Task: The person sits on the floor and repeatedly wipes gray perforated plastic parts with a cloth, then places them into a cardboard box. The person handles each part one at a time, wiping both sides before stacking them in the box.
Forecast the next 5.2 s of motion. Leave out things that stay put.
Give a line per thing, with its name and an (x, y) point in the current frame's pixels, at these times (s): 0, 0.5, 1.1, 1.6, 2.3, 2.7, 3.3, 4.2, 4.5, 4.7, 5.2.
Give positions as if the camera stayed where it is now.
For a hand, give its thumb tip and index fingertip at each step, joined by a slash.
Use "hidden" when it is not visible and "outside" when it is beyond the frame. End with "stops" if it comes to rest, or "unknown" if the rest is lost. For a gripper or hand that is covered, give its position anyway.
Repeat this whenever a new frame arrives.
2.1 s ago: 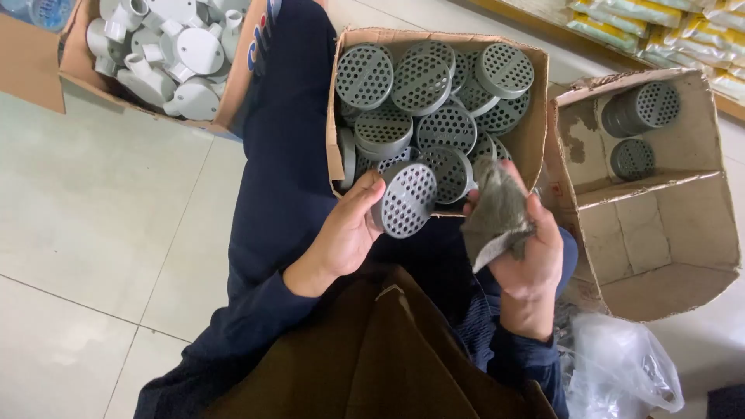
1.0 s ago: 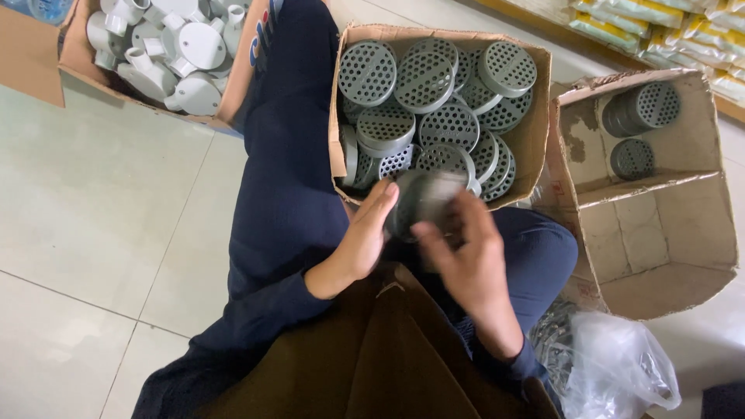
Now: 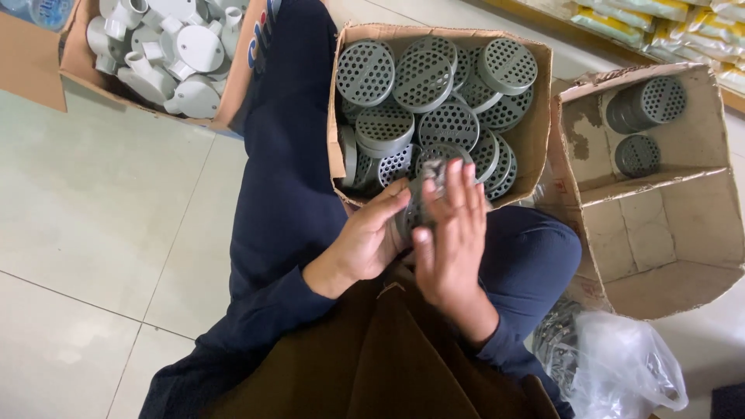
gray wiping cloth: (434, 180) (465, 200) (454, 237) (437, 231) (434, 240) (442, 252) (434, 210) (405, 209) (409, 245) (404, 218) (406, 213)
gray perforated plastic cover: (416, 209) (422, 213) (444, 214) (428, 210) (437, 181) (452, 207) (416, 195) (396, 199) (406, 196) (407, 197) (401, 200)
left hand: (412, 185)/(419, 188) (396, 195)/(407, 199) (429, 229)/(433, 243) (409, 194)/(413, 217) (441, 215)/(427, 212) (399, 205)/(412, 146) (399, 175)/(428, 159) (385, 177)/(404, 161) (400, 186)/(419, 157) (374, 174)/(412, 156) (373, 168)/(411, 155)
right hand: (416, 233)/(424, 178) (477, 218)/(459, 194) (481, 208)/(467, 176) (467, 205)/(453, 175) (500, 182)/(418, 172) (451, 221)/(436, 210) (405, 226)/(412, 192) (414, 225)/(407, 212) (425, 229)/(407, 222) (394, 242)/(390, 211) (410, 228)/(403, 219)

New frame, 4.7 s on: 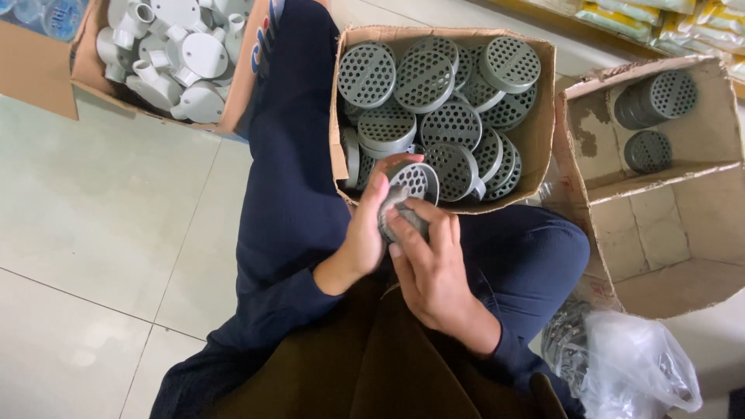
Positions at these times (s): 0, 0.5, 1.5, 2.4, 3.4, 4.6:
gray wiping cloth: (405, 219) (407, 214) (444, 196) (602, 194) (665, 146) (435, 170)
gray perforated plastic cover: (409, 198) (403, 201) (423, 202) (404, 129) stops
gray perforated plastic cover: (673, 94) (673, 94) (673, 94) (673, 94) (699, 94) (411, 214)
left hand: (375, 176)/(414, 157) (374, 170)/(412, 156) (431, 209)/(419, 198) (444, 185)/(454, 160) (435, 173)/(436, 163) (407, 191)/(418, 195)
right hand: (396, 243)/(391, 212) (412, 229)/(405, 220) (435, 205)/(445, 185) (640, 154)/(631, 165) (678, 106)/(677, 108) (431, 202)/(436, 156)

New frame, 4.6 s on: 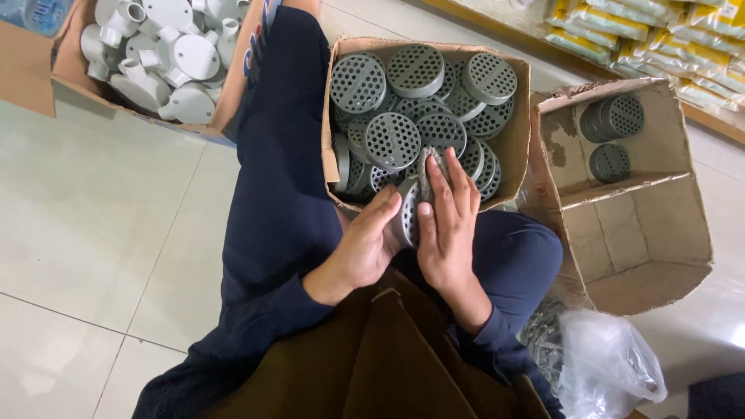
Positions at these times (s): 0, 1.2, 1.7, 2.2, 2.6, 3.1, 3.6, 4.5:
gray wiping cloth: (428, 172) (405, 198) (411, 201) (434, 242) (424, 241) (408, 248) (410, 217) (420, 201)
gray perforated plastic cover: (406, 213) (394, 209) (406, 216) (428, 205) (421, 209) (415, 179) (380, 193) (408, 211)
left hand: (402, 193)/(411, 196) (396, 198)/(415, 209) (416, 219)/(426, 238) (413, 224)/(412, 232) (410, 214)/(407, 223) (383, 167)/(391, 169) (353, 155)/(408, 163) (380, 196)/(397, 185)
right hand: (425, 202)/(430, 159) (400, 230)/(397, 196) (416, 234)/(403, 203) (455, 198)/(434, 172) (460, 209)/(438, 178) (428, 218)/(431, 208) (413, 222)/(417, 214) (437, 211)/(424, 188)

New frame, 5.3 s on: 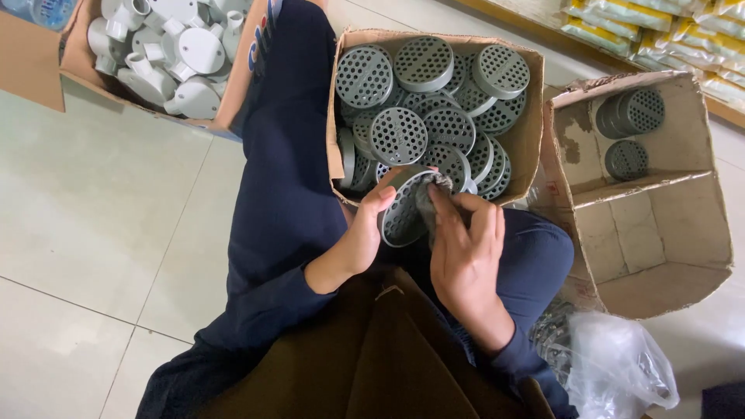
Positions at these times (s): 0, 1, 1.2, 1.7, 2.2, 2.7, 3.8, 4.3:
gray wiping cloth: (432, 204) (447, 195) (444, 179) (425, 215) (508, 211) hidden (488, 212) (486, 227)
gray perforated plastic cover: (409, 207) (421, 213) (420, 204) (422, 186) (421, 111) (414, 108) (404, 111) (404, 111)
gray perforated plastic cover: (644, 109) (644, 109) (644, 109) (644, 109) (644, 109) (644, 114) (469, 160) (415, 184)
left hand: (395, 171)/(424, 162) (427, 229)/(429, 193) (435, 206)/(426, 195) (409, 186)/(417, 172) (447, 142)/(449, 110) (445, 155)/(445, 125) (447, 154)/(465, 151) (419, 182)/(415, 169)
right hand: (447, 213)/(433, 189) (446, 200)/(450, 177) (433, 203)/(441, 183) (437, 197)/(441, 195) (535, 184)/(517, 179) (628, 123)/(662, 124) (466, 205)/(490, 166) (510, 205)/(487, 181)

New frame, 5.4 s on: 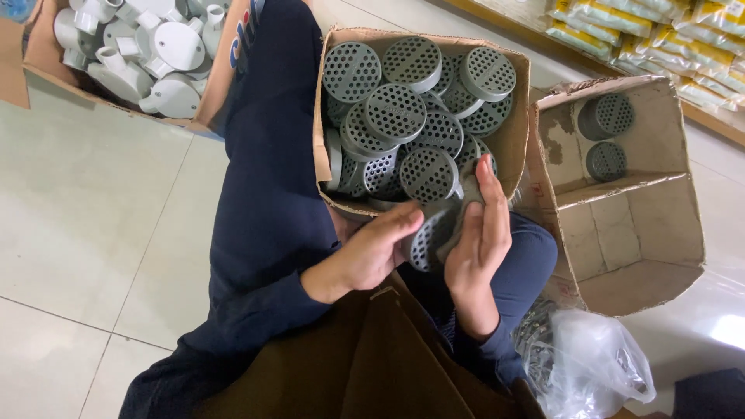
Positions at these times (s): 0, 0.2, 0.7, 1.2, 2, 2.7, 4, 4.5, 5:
gray wiping cloth: (463, 209) (432, 209) (406, 194) (395, 188) (407, 170) (438, 184) (414, 230) (421, 232) (440, 187)
gray perforated plastic cover: (433, 234) (416, 233) (441, 220) (430, 227) (423, 164) (418, 184) (423, 165) (407, 193) (399, 202)
cardboard box full of gray perforated covers: (421, 121) (421, 121) (422, 118) (432, 89) (441, 58) stops
left hand: (416, 223)/(434, 218) (416, 229)/(440, 224) (424, 206)/(439, 220) (414, 219)/(414, 229) (406, 165)/(404, 177) (396, 171)/(400, 182) (415, 198)/(413, 199) (410, 192)/(425, 160) (383, 156)/(418, 181)
right hand: (481, 205)/(480, 165) (401, 243)/(400, 212) (416, 215)/(411, 214) (394, 172)/(404, 182) (385, 198)/(382, 161) (447, 194)/(453, 152) (451, 176)/(406, 172) (401, 211)/(410, 197) (419, 195)/(451, 163)

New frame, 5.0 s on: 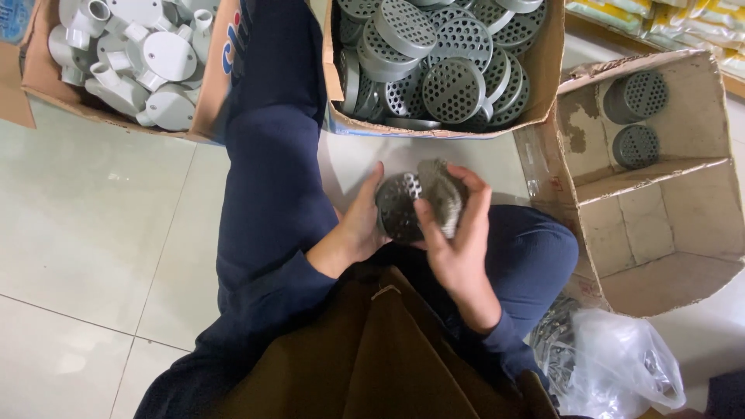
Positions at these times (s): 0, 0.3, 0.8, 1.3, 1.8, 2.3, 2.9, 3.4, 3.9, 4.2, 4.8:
gray wiping cloth: (442, 196) (406, 199) (410, 200) (452, 199) (492, 199) (532, 199) (452, 165) (462, 173) (451, 212) (423, 243) (444, 216)
gray perforated plastic cover: (404, 206) (395, 183) (398, 173) (415, 104) (420, 100) stops
gray perforated plastic cover: (645, 94) (645, 94) (645, 94) (645, 94) (634, 103) (503, 158) (440, 190) (430, 197) (437, 206) (449, 183) (418, 206)
left hand: (384, 161)/(424, 183) (375, 139)/(420, 152) (399, 131)/(406, 140) (425, 103)/(413, 63) (434, 102)/(419, 79) (498, 143)/(477, 136) (426, 154)/(457, 158) (406, 172)/(435, 179) (408, 219)/(430, 220) (454, 222)/(466, 190) (421, 208)/(423, 170)
right hand: (420, 205)/(453, 170) (391, 231)/(381, 203) (410, 220)/(395, 207) (627, 101)/(634, 103) (604, 104)/(639, 128) (480, 198)/(540, 145) (437, 204)/(437, 160) (453, 211)/(458, 174) (477, 193)/(466, 158) (475, 194)/(436, 173) (428, 203)/(439, 191)

